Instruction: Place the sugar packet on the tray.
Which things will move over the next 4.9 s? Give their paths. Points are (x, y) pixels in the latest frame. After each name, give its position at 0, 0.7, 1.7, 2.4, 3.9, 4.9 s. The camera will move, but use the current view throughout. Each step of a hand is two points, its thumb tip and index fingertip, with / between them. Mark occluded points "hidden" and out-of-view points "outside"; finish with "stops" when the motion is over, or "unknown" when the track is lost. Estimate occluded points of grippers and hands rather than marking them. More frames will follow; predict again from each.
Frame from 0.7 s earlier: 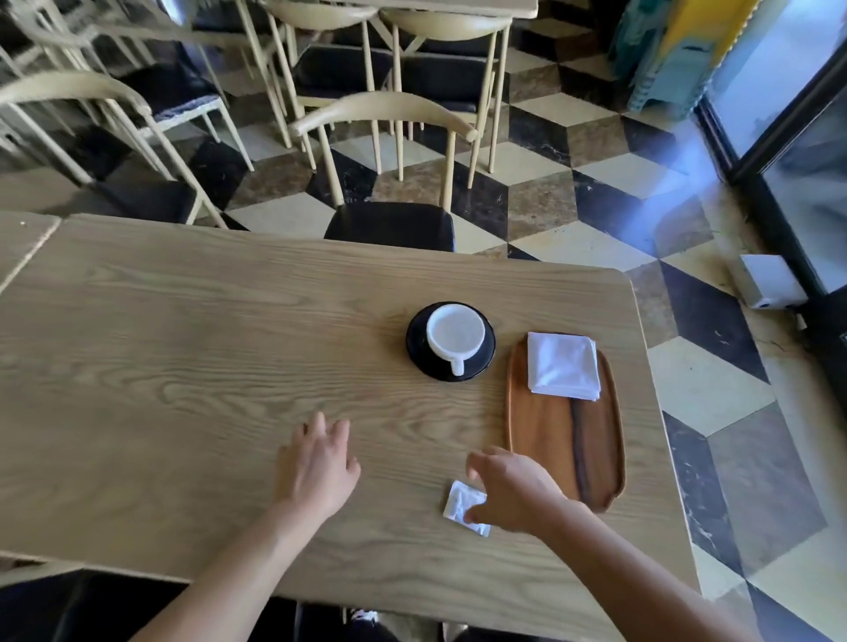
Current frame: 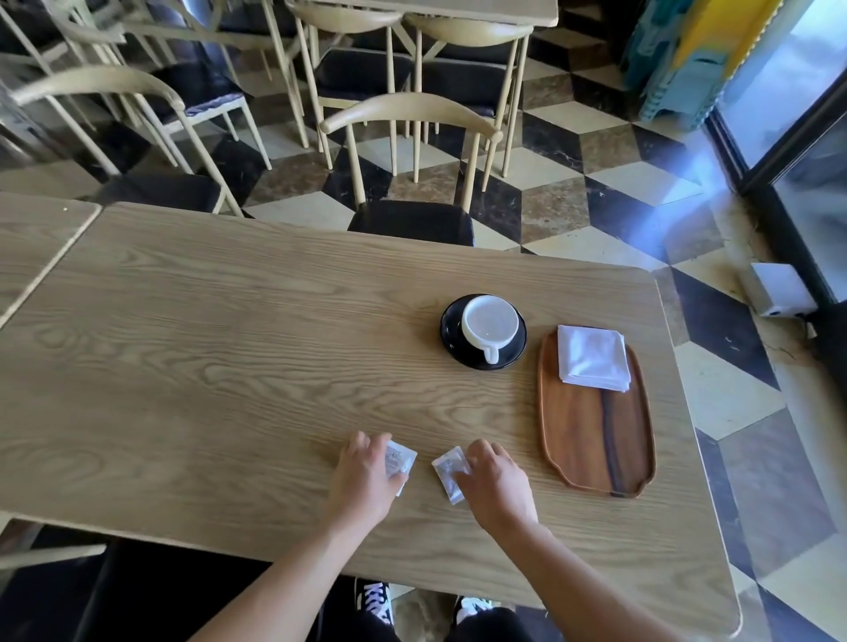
small white sachet: (398, 462) (405, 468) (504, 424) (582, 424) (585, 432) (591, 430)
small white sachet: (453, 474) (433, 465) (548, 430) (628, 432) (615, 435) (615, 423)
left hand: (399, 477)/(386, 443) (408, 475)/(397, 443) (495, 417)/(496, 413) (572, 412)/(570, 391) (581, 448)/(575, 446) (583, 432)/(575, 430)
right hand: (460, 472)/(472, 461) (432, 467)/(442, 441) (554, 417)/(565, 423) (641, 430)/(642, 416) (623, 451)/(625, 436) (629, 438)/(613, 420)

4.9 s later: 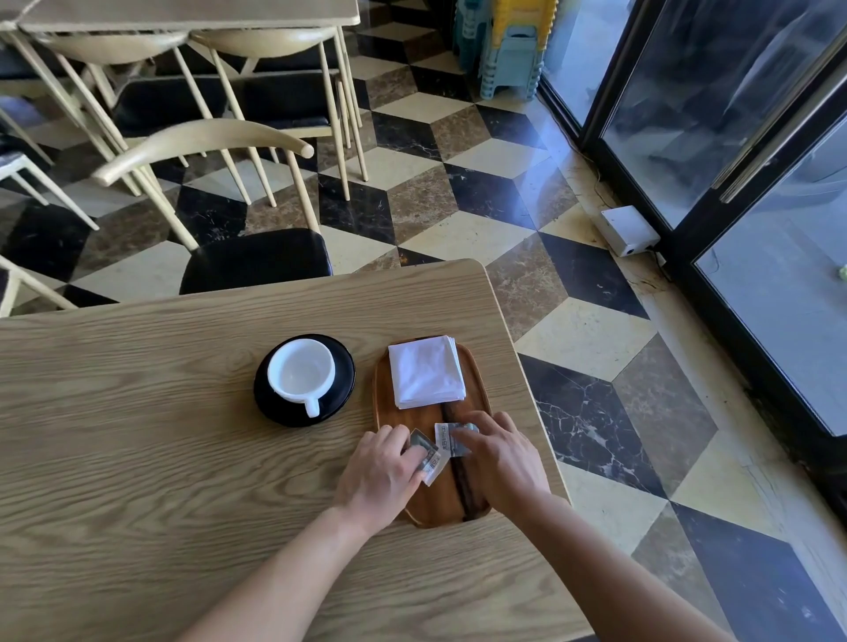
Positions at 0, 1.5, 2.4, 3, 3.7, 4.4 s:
small white sachet: (429, 458) (426, 449) (428, 435) stops
left hand: (419, 465)/(414, 463) (433, 471)/(423, 448) (434, 453)/(427, 430) stops
right hand: (471, 450)/(453, 436) (462, 447)/(471, 433) (458, 443)/(466, 423) (460, 440)/(466, 418) stops

